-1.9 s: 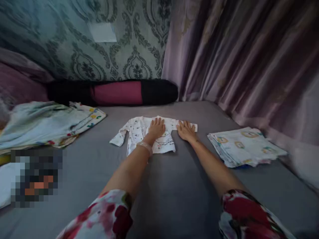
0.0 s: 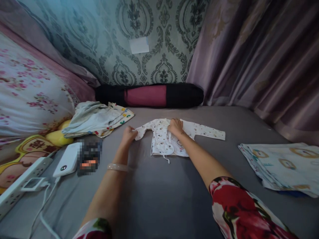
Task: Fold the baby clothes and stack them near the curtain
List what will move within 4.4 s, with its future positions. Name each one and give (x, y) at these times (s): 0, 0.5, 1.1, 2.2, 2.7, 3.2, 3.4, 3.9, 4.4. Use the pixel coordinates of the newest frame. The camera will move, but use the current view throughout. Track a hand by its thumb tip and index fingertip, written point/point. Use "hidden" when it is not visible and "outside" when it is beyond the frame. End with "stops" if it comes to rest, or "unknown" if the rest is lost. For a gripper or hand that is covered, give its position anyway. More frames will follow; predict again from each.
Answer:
left hand: (137, 133)/(136, 131) (131, 120)/(131, 119) (130, 124)/(129, 122) (136, 127)/(136, 125) (155, 131)/(157, 131) (166, 148)/(165, 144) (169, 151)/(166, 148) (168, 149)/(170, 147) (176, 153)/(175, 149)
right hand: (171, 125)/(170, 123) (155, 126)/(160, 121) (153, 127)/(159, 121) (155, 126)/(158, 121) (175, 136)/(173, 138) (172, 153)/(172, 146) (174, 150)/(172, 147) (178, 139)/(176, 140) (172, 141)/(170, 142)

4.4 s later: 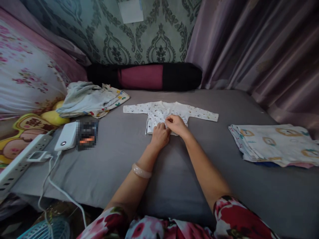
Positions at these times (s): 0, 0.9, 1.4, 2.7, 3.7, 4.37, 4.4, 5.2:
left hand: (169, 132)/(170, 129) (150, 132)/(149, 124) (153, 128)/(151, 123) (161, 128)/(163, 126) (165, 129)/(164, 123) (164, 130)/(168, 129) (164, 130)/(167, 129) (164, 127)/(164, 131)
right hand: (166, 121)/(164, 122) (186, 136)/(185, 126) (187, 133)/(185, 125) (169, 109)/(167, 110) (168, 106)/(168, 108) (171, 107)/(168, 108) (171, 107)/(168, 108) (165, 124)/(166, 118)

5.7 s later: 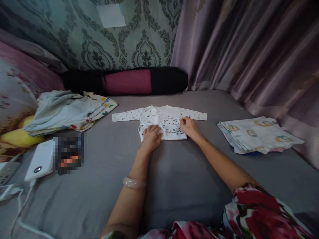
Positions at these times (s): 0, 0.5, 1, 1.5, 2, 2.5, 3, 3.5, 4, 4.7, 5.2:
left hand: (161, 134)/(162, 130) (161, 135)/(160, 130) (165, 134)/(164, 127) (165, 137)/(164, 130) (159, 134)/(158, 131) (159, 134)/(158, 131) (159, 134)/(158, 131) (159, 134)/(158, 131) (159, 134)/(158, 131) (134, 128)/(136, 128) (143, 133)/(141, 135)
right hand: (181, 120)/(180, 122) (184, 134)/(187, 140) (170, 130)/(167, 123) (170, 126)/(174, 119) (165, 112)/(168, 108) (153, 107)/(156, 111) (155, 110)/(150, 105) (151, 106)/(150, 106) (150, 109)/(147, 107) (146, 113)/(146, 108) (147, 128)/(147, 121)

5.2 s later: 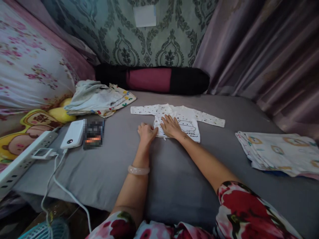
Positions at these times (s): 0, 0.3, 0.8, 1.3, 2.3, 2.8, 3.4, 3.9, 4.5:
left hand: (157, 128)/(154, 130) (155, 127)/(153, 130) (156, 127)/(154, 127) (160, 126)/(159, 124) (191, 116)/(194, 114) (196, 117)/(196, 113) (196, 119)/(195, 113) stops
right hand: (161, 124)/(162, 117) (161, 124)/(162, 118) (178, 123)/(181, 117) (178, 125)/(181, 118) (200, 118)/(196, 115) (202, 119)/(202, 118) (219, 119)/(218, 117) (217, 121)/(219, 118) (219, 103)/(218, 102)

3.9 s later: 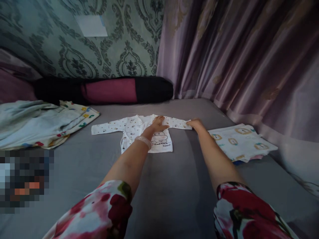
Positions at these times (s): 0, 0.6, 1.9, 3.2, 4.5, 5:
left hand: (168, 127)/(165, 118) (168, 127)/(165, 119) (141, 130)/(142, 128) (140, 131)/(141, 122) stops
right hand: (186, 123)/(187, 120) (183, 107)/(182, 107) (153, 116)/(155, 114) (143, 126)/(142, 120) (154, 122)/(159, 117) (155, 121)/(161, 117)

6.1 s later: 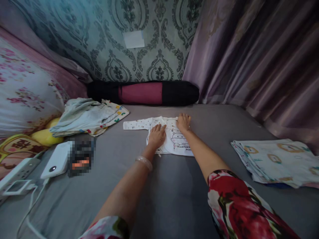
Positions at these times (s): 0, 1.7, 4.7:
left hand: (164, 132)/(165, 125) (156, 126)/(157, 121) (127, 112)/(127, 112)
right hand: (179, 119)/(179, 116) (157, 120)/(157, 118) (145, 129)/(150, 118)

